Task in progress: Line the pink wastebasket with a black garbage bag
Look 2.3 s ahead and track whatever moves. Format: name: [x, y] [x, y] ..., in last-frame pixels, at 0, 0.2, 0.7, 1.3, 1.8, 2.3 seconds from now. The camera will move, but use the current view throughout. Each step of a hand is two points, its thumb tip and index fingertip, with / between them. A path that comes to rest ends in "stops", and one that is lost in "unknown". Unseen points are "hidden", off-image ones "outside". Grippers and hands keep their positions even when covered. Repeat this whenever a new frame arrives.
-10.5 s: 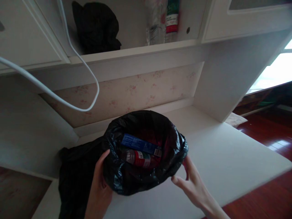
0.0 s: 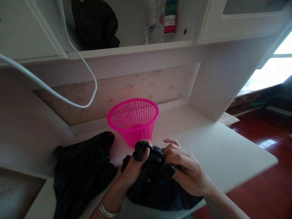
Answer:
black garbage bag with trash: [160, 186] [163, 187] [163, 186] [161, 183] [158, 178] [152, 168]
left hand: [148, 145]/[150, 150] [152, 183]/[148, 165] [149, 162]/[159, 151] [156, 153]/[155, 151] [144, 146]/[148, 152] [126, 143]/[128, 150]
right hand: [166, 173]/[163, 167] [168, 142]/[167, 146] [161, 148]/[162, 141] [148, 170]/[150, 149] [164, 161]/[162, 168] [202, 160]/[192, 156]

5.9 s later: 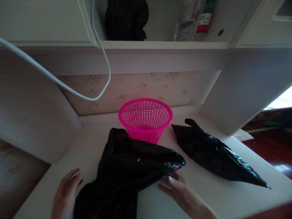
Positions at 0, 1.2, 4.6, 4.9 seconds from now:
empty black garbage bag: [125, 170] [133, 182] [137, 90] [127, 105]
left hand: [81, 173]/[81, 169] [110, 167]/[112, 166] [130, 97]/[126, 91] [115, 110]/[113, 107]
right hand: [169, 176]/[162, 165] [148, 181]/[149, 177] [153, 90]/[147, 82] [148, 106]/[144, 102]

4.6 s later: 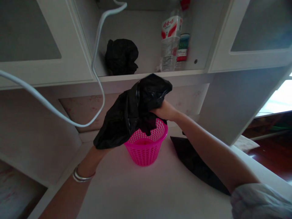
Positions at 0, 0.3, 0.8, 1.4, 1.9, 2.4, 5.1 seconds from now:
empty black garbage bag: [132, 111] [125, 123] [138, 122] [138, 127] [135, 133] [141, 128] [148, 153]
left hand: [126, 117]/[123, 111] [113, 128]/[112, 125] [105, 135]/[106, 135] [114, 134]/[113, 126] [115, 136]/[119, 127] [113, 137]/[115, 128] [111, 134]/[111, 132]
right hand: [147, 109]/[141, 103] [144, 122]/[140, 119] [163, 127]/[159, 126] [168, 121]/[166, 120] [152, 119]/[153, 121] [167, 125]/[162, 114] [170, 120]/[168, 118]

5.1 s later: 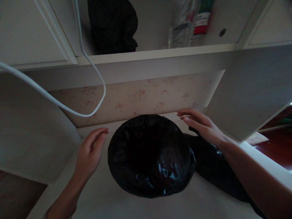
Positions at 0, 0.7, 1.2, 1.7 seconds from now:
empty black garbage bag: [151, 156] [142, 158] [137, 151] [139, 172]
left hand: [105, 133]/[107, 131] [105, 175]/[127, 181] [148, 201]/[151, 183] [94, 191]/[119, 171]
right hand: [180, 117]/[175, 113] outside/[158, 187] [162, 186]/[160, 176] outside/[142, 182]

